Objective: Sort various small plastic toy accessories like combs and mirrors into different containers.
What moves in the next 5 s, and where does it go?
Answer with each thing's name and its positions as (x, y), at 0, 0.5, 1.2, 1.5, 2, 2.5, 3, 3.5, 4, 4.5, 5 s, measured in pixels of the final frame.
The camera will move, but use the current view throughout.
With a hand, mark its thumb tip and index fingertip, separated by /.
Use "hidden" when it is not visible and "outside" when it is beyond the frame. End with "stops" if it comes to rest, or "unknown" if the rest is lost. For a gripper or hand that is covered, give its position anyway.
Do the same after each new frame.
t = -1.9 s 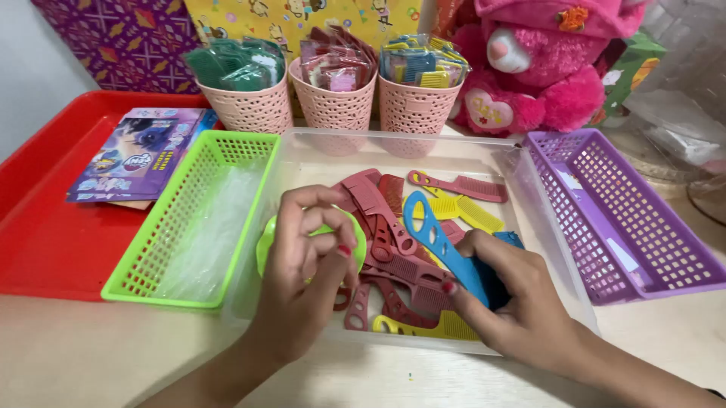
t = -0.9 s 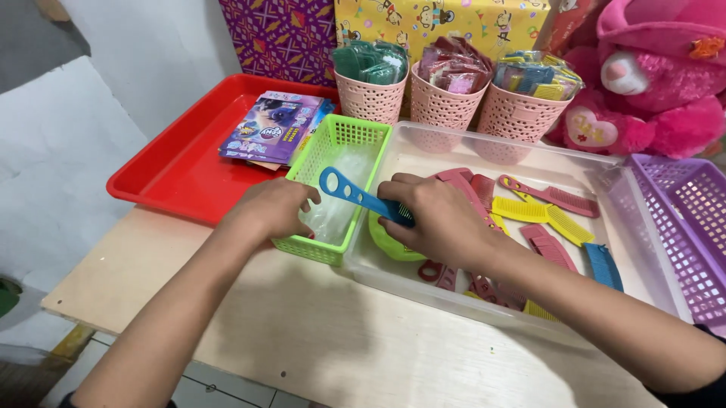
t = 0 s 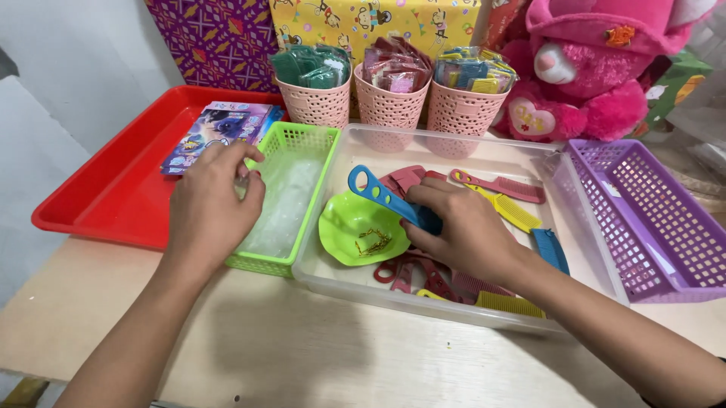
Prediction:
blue comb with holed handle: (406, 209) (537, 164) (588, 172) (639, 172) (613, 178) (618, 178) (607, 179) (613, 178) (614, 179) (610, 180) (587, 184)
clear plastic sleeve bag: (252, 193) (452, 228) (478, 214) (458, 235) (471, 232) (475, 230) stops
left hand: (252, 178)/(260, 164) (414, 212)/(433, 141) (489, 158)/(483, 156) (496, 201)/(499, 204) (503, 219)/(499, 215) (505, 222)/(504, 219) (505, 227)/(502, 223) (504, 222)/(503, 215) (505, 222)/(501, 219) (509, 215)/(504, 215) (509, 215)/(509, 209)
right hand: (410, 228)/(407, 208) (509, 199)/(509, 183) (581, 194)/(561, 180) (624, 178)/(629, 175) (591, 186)/(600, 179) (597, 185)/(607, 178) (587, 187)/(595, 186) (592, 186)/(599, 180) (595, 188)/(605, 177) (589, 188)/(598, 180) (568, 194)/(569, 184)

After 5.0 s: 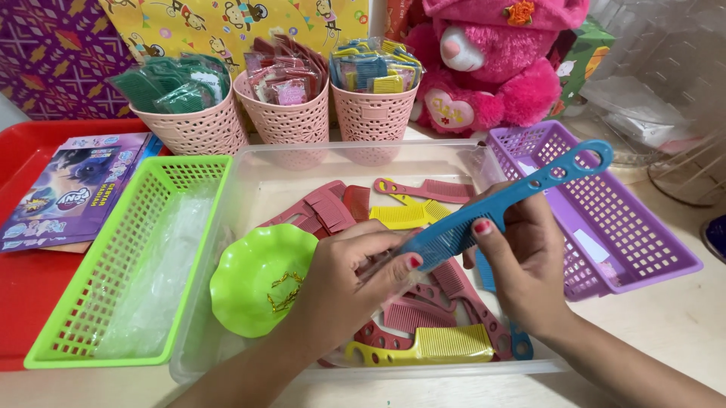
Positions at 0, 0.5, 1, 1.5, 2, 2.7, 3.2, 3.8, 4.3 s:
blue comb with holed handle: (499, 207) (445, 220) (442, 230) (438, 230) (447, 230) (416, 190) (439, 213) (432, 225) (432, 229)
clear plastic sleeve bag: (383, 277) (392, 288) (387, 292) (385, 298) (391, 297) (368, 297) (386, 292) (389, 296) (395, 292)
small white floral label card: hidden hidden hidden hidden hidden (504, 160) (458, 204) (417, 257) (413, 262)
left hand: (416, 259)/(420, 244) (417, 272)/(425, 273) (406, 279)/(402, 292) (416, 283)/(424, 281) (417, 283)/(416, 294) (405, 250)/(413, 240) (408, 269)/(412, 275) (413, 272)/(423, 246) (428, 288)/(419, 251)
right hand: (480, 223)/(481, 207) (435, 241)/(428, 228) (577, 179)/(569, 178) (576, 228)/(533, 201) (569, 209)/(536, 195) (510, 211)/(535, 151) (476, 221)/(493, 207) (440, 252)/(437, 229) (470, 208)/(486, 150)

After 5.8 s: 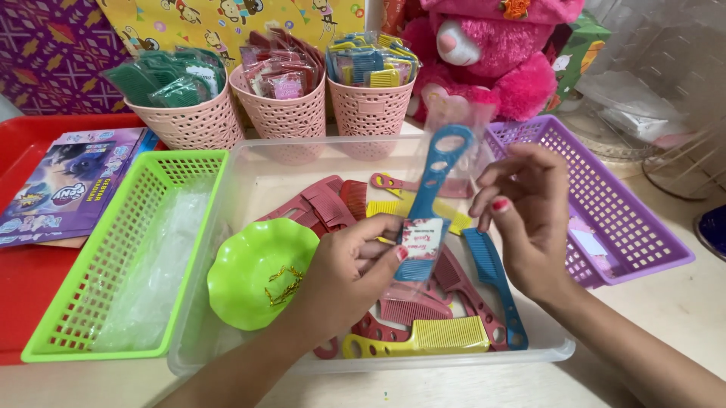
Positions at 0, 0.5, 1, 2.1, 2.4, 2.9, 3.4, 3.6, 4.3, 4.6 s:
blue comb with holed handle: (428, 204) (419, 221) (405, 251) (336, 286) stops
clear plastic sleeve bag: (429, 210) (424, 210) (413, 228) (335, 269) stops
small white floral label card: (421, 238) (418, 253) (408, 279) (388, 280) stops
left hand: (403, 252)/(411, 227) (399, 250)/(415, 228) (395, 253)/(400, 218) (257, 270)/(267, 244) (240, 261)/(255, 245) (231, 260)/(254, 244) (240, 266)/(256, 245) (241, 266)/(257, 245) (243, 271)/(260, 245) (244, 272)/(258, 247)
right hand: (498, 197)/(511, 155) (439, 245)/(443, 244) (430, 243)/(433, 256) (421, 251)/(411, 245) (356, 268)/(351, 261) (265, 291)/(258, 284) (268, 295)/(264, 289) (267, 294)/(263, 290) (278, 287)/(271, 285) (283, 288)/(277, 288)

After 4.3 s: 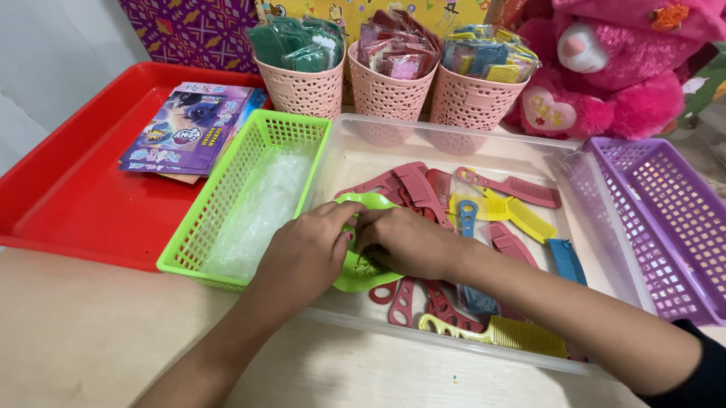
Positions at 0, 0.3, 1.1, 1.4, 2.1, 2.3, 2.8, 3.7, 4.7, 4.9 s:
left hand: (344, 234)/(360, 213) (344, 235)/(358, 215) (341, 229)/(359, 200) (339, 238)/(363, 218) (323, 229)/(345, 168) (325, 229)/(350, 172) (331, 226)/(363, 179) (333, 225)/(370, 179) (340, 226)/(372, 180) (341, 224)/(369, 182)
right hand: (367, 256)/(360, 253) (370, 258)/(363, 257) (392, 234)/(375, 239) (393, 253)/(389, 257) (385, 246)/(360, 243) (384, 240)/(369, 238) (385, 250)/(380, 246) (381, 248)/(372, 247) (378, 243)/(376, 234) (378, 213)/(375, 206)

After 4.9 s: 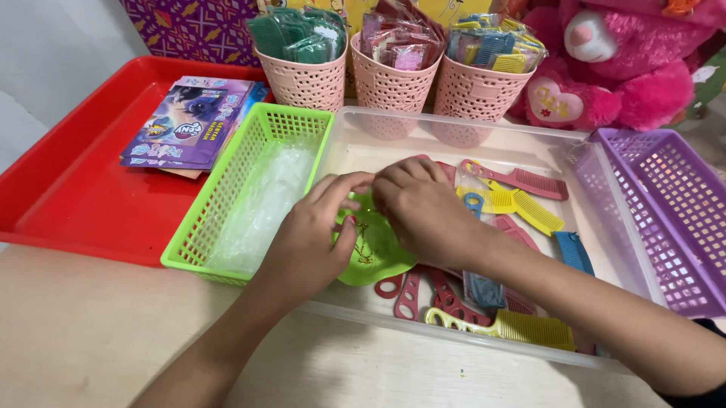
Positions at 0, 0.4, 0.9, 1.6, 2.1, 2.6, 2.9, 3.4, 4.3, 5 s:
gold twist tie: hidden hidden (532, 228) (531, 242) (534, 237) (537, 240) (534, 240) (545, 237) (551, 242) (548, 246)
left hand: (346, 219)/(373, 176) (431, 212)/(439, 190) (524, 231)/(532, 223) (522, 240)/(524, 241) (519, 239)/(521, 243) (524, 241)/(524, 241) (516, 240)/(516, 243) (530, 236)/(528, 239) (541, 240)/(539, 239) (532, 243)/(536, 242)
right hand: (382, 208)/(379, 201) (479, 218)/(470, 211) (539, 236)/(542, 237) (539, 246)/(541, 246) (546, 240)/(548, 236) (544, 244)/(551, 243) (550, 244)/(543, 241) (561, 240)/(559, 230) (564, 242)/(570, 244) (556, 247)/(557, 244)

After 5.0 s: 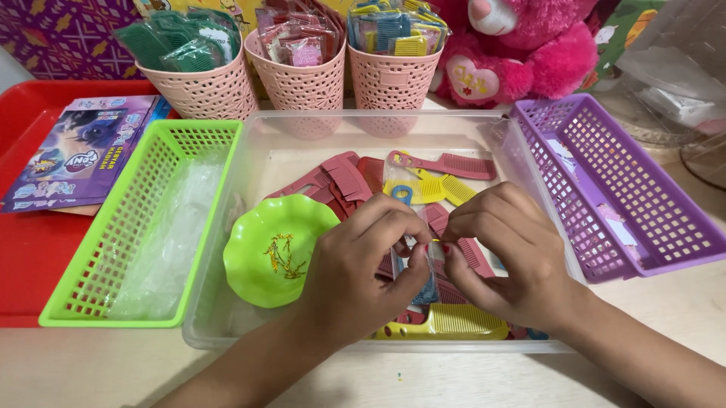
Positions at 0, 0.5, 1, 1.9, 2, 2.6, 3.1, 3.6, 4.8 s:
blue comb with holed handle: (414, 246) (414, 246) (414, 246) (414, 246) (414, 246) (414, 246) (414, 246) (417, 240) (450, 255)
clear plastic sleeve bag: (412, 232) (412, 232) (412, 232) (412, 232) (412, 232) (412, 232) (412, 232) (419, 226) (475, 250)
small white floral label card: (427, 259) (427, 259) (427, 259) (427, 259) (427, 259) (427, 259) (427, 259) (432, 256) (485, 301)
left hand: (420, 242)/(423, 241) (421, 249)/(423, 249) (419, 246)/(425, 242) (413, 287)/(412, 246) (413, 289)/(410, 251) (410, 281)/(411, 257) (406, 287)/(413, 246) (414, 275)/(414, 248) (416, 220)/(409, 210)
right hand: (446, 242)/(449, 238) (449, 240)/(448, 235) (443, 240)/(440, 239) (445, 223)/(440, 218) (442, 224)/(437, 219) (453, 246)/(448, 238) (438, 256)/(457, 253) (432, 267)/(440, 244) (473, 199)/(465, 197)

